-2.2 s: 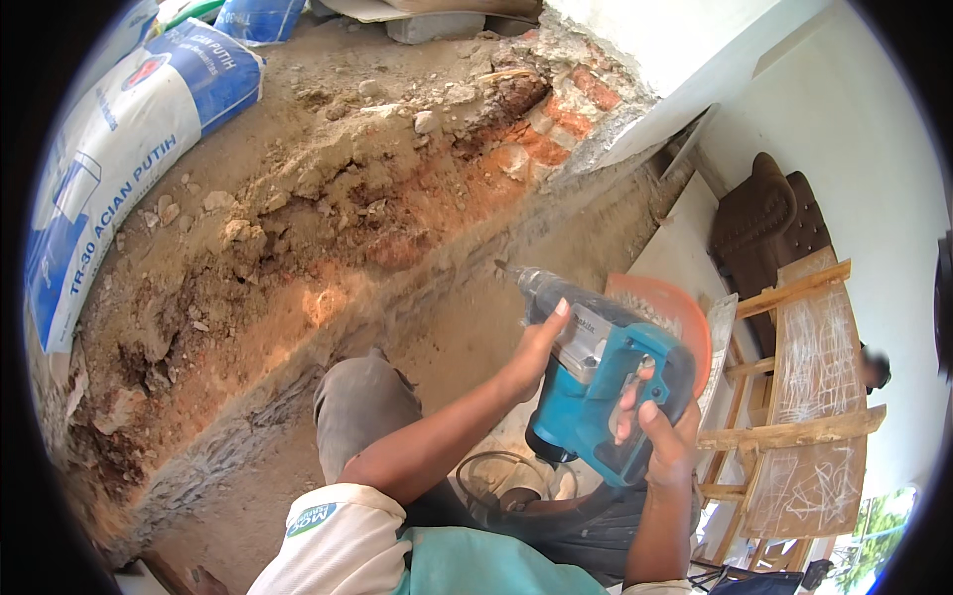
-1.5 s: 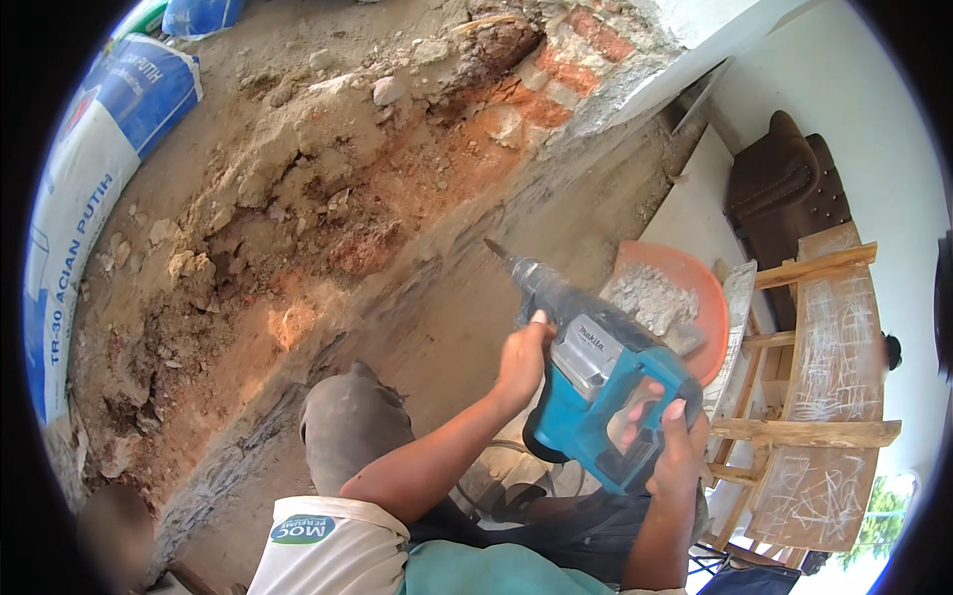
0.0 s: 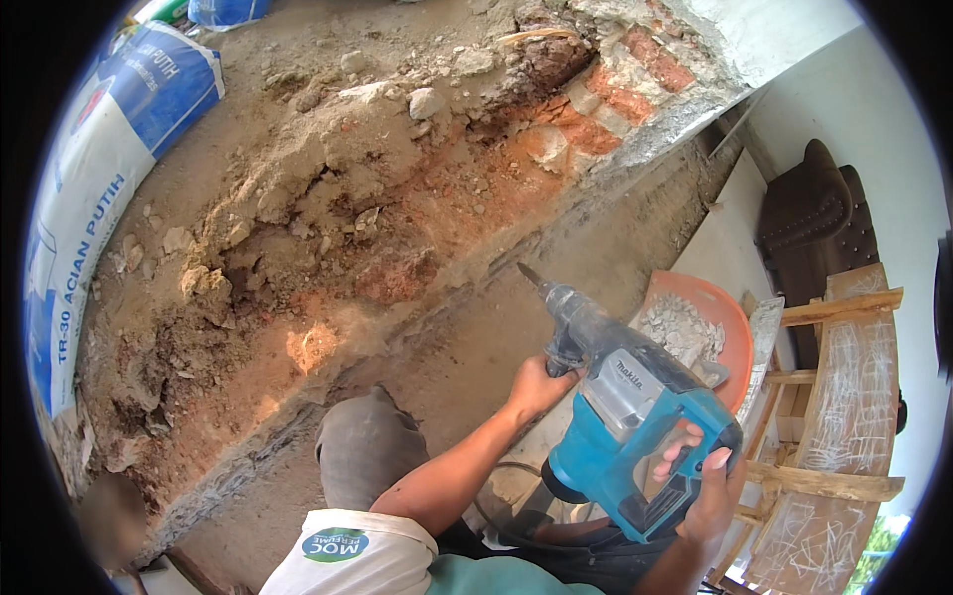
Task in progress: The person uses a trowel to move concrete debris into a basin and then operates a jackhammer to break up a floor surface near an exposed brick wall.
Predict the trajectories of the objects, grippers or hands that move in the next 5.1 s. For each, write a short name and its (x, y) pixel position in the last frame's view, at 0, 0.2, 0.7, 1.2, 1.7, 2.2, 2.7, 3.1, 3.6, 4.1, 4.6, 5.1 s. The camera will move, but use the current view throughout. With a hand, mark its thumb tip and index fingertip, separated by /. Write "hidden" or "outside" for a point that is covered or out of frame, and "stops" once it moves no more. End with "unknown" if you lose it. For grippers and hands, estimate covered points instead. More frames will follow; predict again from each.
teal Makita jackhammer: (628, 405) (630, 402) (612, 398) (607, 437) (589, 441) (598, 438) (573, 437) (559, 427) (589, 394) (575, 426) (571, 435) (559, 439)
left hand: (580, 373)/(567, 369) (574, 370)/(565, 369) (564, 369)/(555, 367) (563, 387)/(549, 383) (558, 383)/(541, 376) (565, 387)/(547, 380) (550, 377)/(541, 370) (546, 377)/(538, 369) (557, 360)/(544, 354) (546, 374)/(529, 369) (546, 377)/(529, 373) (531, 386)/(522, 378)
right hand: (728, 447)/(694, 427) (734, 440)/(698, 424) (704, 408)/(671, 407) (683, 486)/(662, 480) (661, 492)/(638, 482) (679, 486)/(653, 480) (641, 486)/(626, 480) (595, 502)/(595, 489) (673, 398)/(647, 410) (649, 463)/(628, 463) (638, 488)/(620, 483) (610, 504)/(599, 494)

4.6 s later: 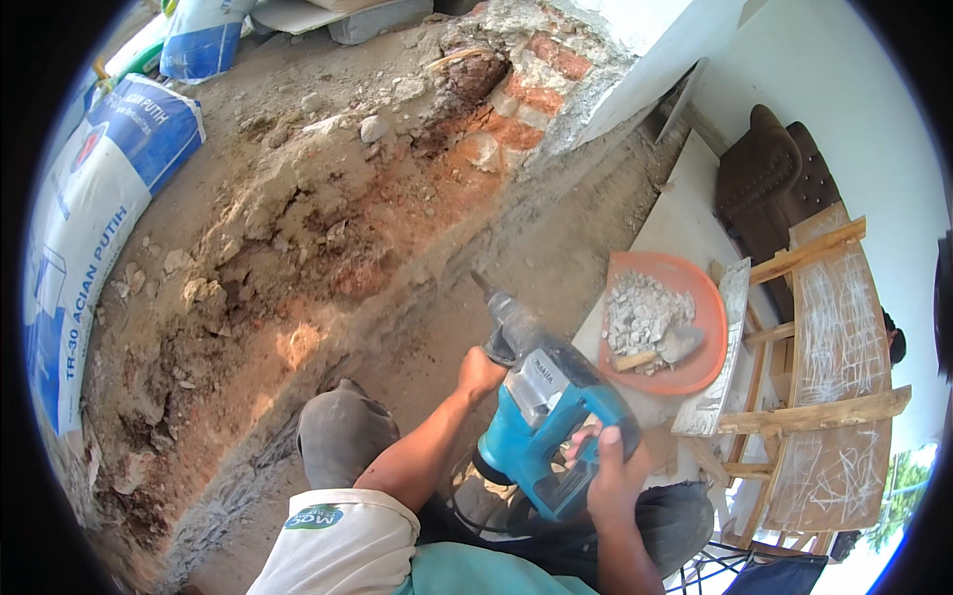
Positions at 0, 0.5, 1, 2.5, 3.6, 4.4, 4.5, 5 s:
teal Makita jackhammer: (545, 402) (537, 410) (543, 398) (542, 403) (563, 409) (567, 407) (563, 397) (582, 369)
right hand: (609, 426)/(594, 429) (587, 449)/(578, 447) (606, 415)/(588, 418) (613, 416)/(596, 421) (655, 419)/(629, 424) (656, 430)/(630, 428) (653, 424)/(626, 420) (679, 354)/(646, 372)

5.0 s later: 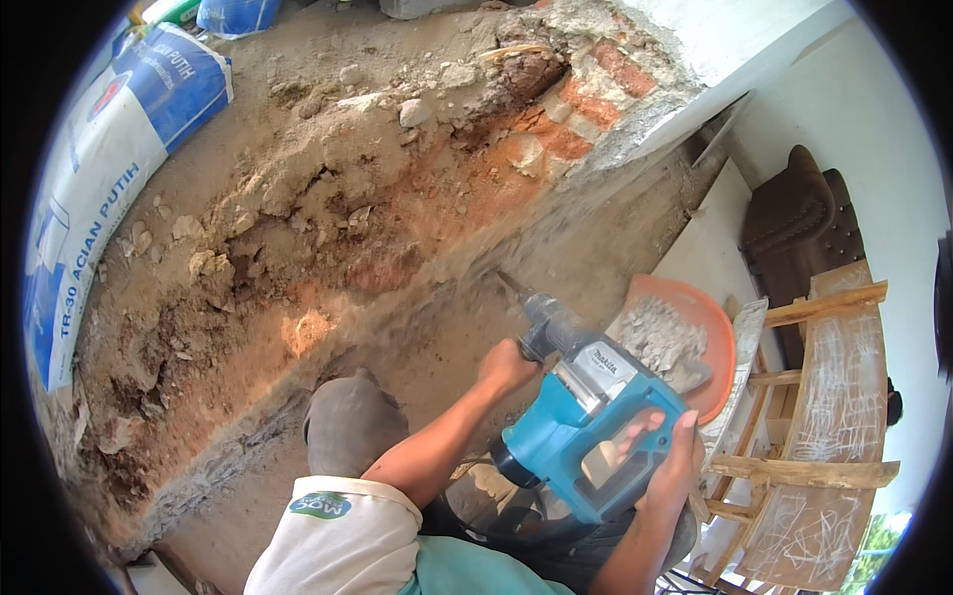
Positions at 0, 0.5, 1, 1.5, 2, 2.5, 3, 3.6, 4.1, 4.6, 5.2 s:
teal Makita jackhammer: (593, 399) (593, 366) (593, 409) (592, 384) (583, 365) (582, 399) (598, 393) (614, 348) (613, 327) (563, 398) (577, 398)
left hand: (535, 365)/(521, 360) (547, 353)/(532, 352) (545, 372)/(526, 370) (543, 357)/(525, 356) (546, 351)/(524, 354) (534, 370)/(519, 364) (542, 361)/(528, 356) (556, 343)/(547, 336) (559, 335)/(544, 328) (528, 365)/(509, 362) (537, 361)/(521, 358)
right hand: (695, 407)/(658, 416) (691, 339)/(662, 363) (698, 424)/(666, 429) (692, 382)/(660, 398) (669, 330)/(644, 355) (686, 409)/(651, 419) (709, 395)/(667, 406) (731, 301)/(689, 334) (710, 256)/(680, 301) (643, 403)/(621, 411) (655, 421)/(636, 419)

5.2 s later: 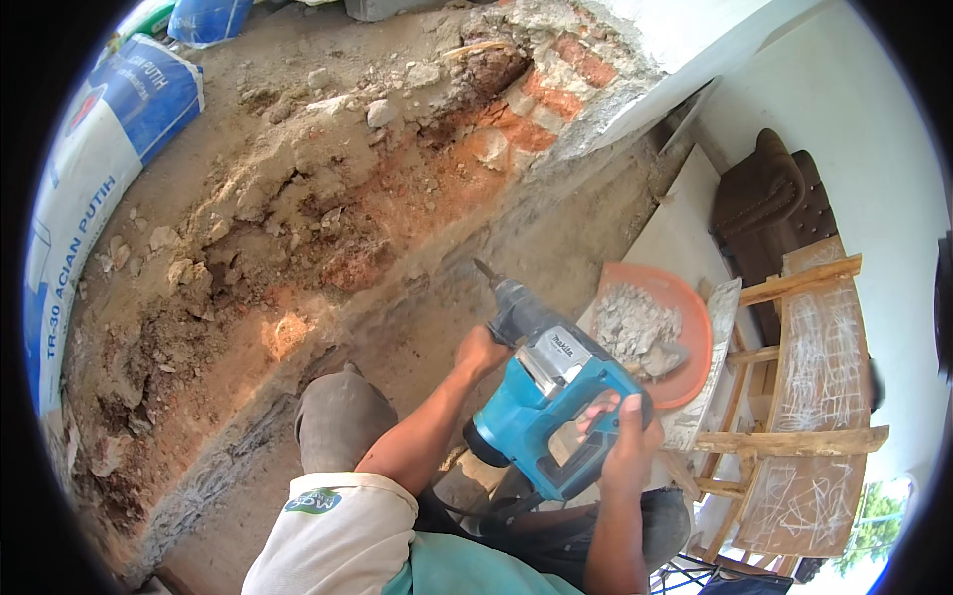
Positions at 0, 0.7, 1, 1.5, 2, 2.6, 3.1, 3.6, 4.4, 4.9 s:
teal Makita jackhammer: (555, 381) (571, 371) (568, 364) (533, 366) (557, 362) (577, 350) (588, 358) (641, 370) (604, 355) (598, 351)
left hand: (513, 348)/(497, 347) (518, 346)/(504, 339) (517, 346)/(501, 340) (503, 336)/(487, 329) (508, 340)/(488, 335) (508, 334)/(498, 331) (530, 347)/(522, 348) (587, 346)/(568, 339) (557, 309)/(538, 306) (553, 307)/(528, 301)
right hand: (635, 395)/(615, 395) (664, 365)/(637, 380) (650, 351)/(629, 366) (619, 345)/(599, 354) (662, 339)/(637, 355) (674, 336)/(649, 345) (671, 350)/(647, 365) (722, 384)/(695, 393) (682, 385)/(667, 382) (672, 382)/(663, 380)

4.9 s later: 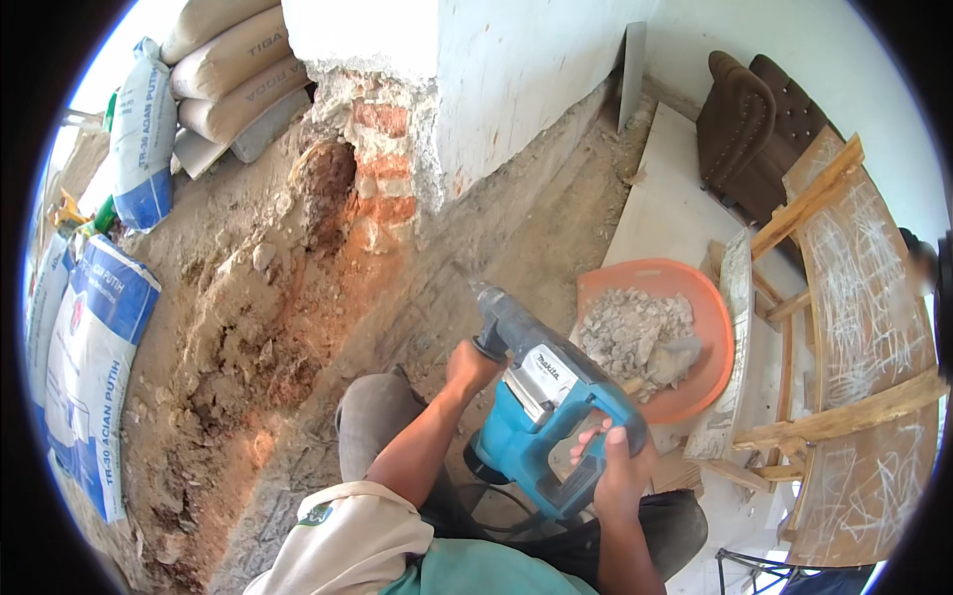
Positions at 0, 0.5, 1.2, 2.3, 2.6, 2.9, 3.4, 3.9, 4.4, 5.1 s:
teal Makita jackhammer: (546, 399) (498, 395) (502, 397) (559, 401) (544, 397) (541, 391) (549, 384) (545, 377) (552, 401) (536, 400)
left hand: (507, 358)/(485, 358) (482, 352)/(484, 351) (476, 345)/(481, 349) (512, 367)/(500, 366) (506, 367)/(489, 367) (505, 365)/(490, 364) (510, 358)/(490, 359) (503, 356)/(489, 354) (505, 376)/(490, 373) (504, 361)/(487, 368)
right hand: (612, 428)/(607, 424) (506, 454)/(532, 439) (506, 445)/(532, 436) (630, 408)/(617, 413) (611, 405)/(599, 409) (605, 394)/(591, 398) (623, 374)/(606, 388) (611, 364)/(598, 381) (627, 403)/(613, 413) (591, 408)/(584, 411)

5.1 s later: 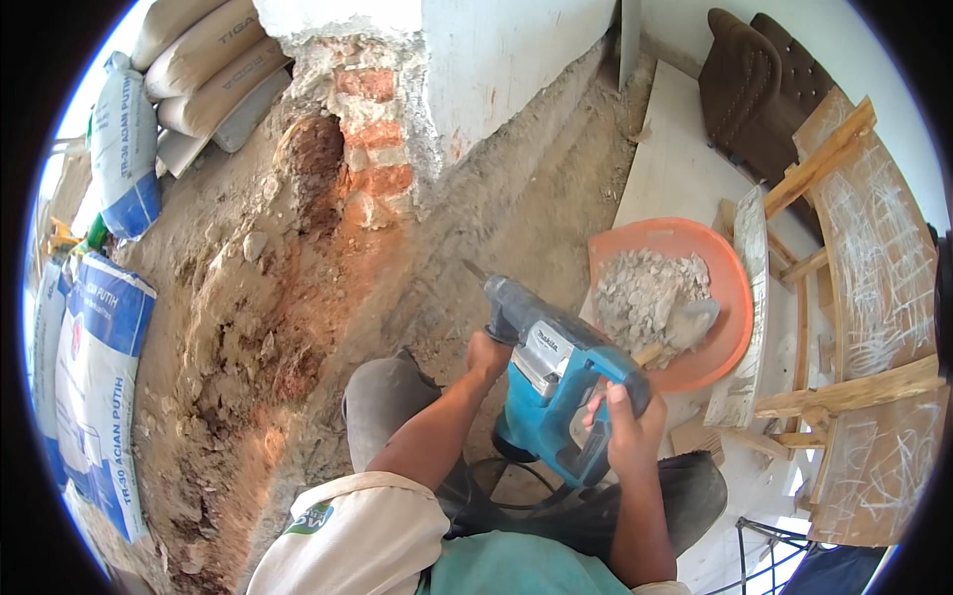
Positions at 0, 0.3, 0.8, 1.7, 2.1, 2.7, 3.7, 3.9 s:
teal Makita jackhammer: (554, 372) (549, 364) (572, 376) (535, 385) (508, 388) (528, 382) stops
left hand: (517, 331)/(499, 339) (516, 326)/(501, 333) (527, 342)/(508, 344) (493, 333)/(496, 340) (513, 361)/(522, 367) (491, 344)/(496, 349) (500, 353)/(493, 350) (497, 346)/(492, 346)
right hand: (615, 383)/(608, 385) (613, 369)/(604, 371) (645, 373)/(631, 379) (559, 416)/(576, 411) (504, 457)/(543, 441) (544, 416)/(566, 411) (556, 428)/(566, 427) (567, 418)/(572, 419)

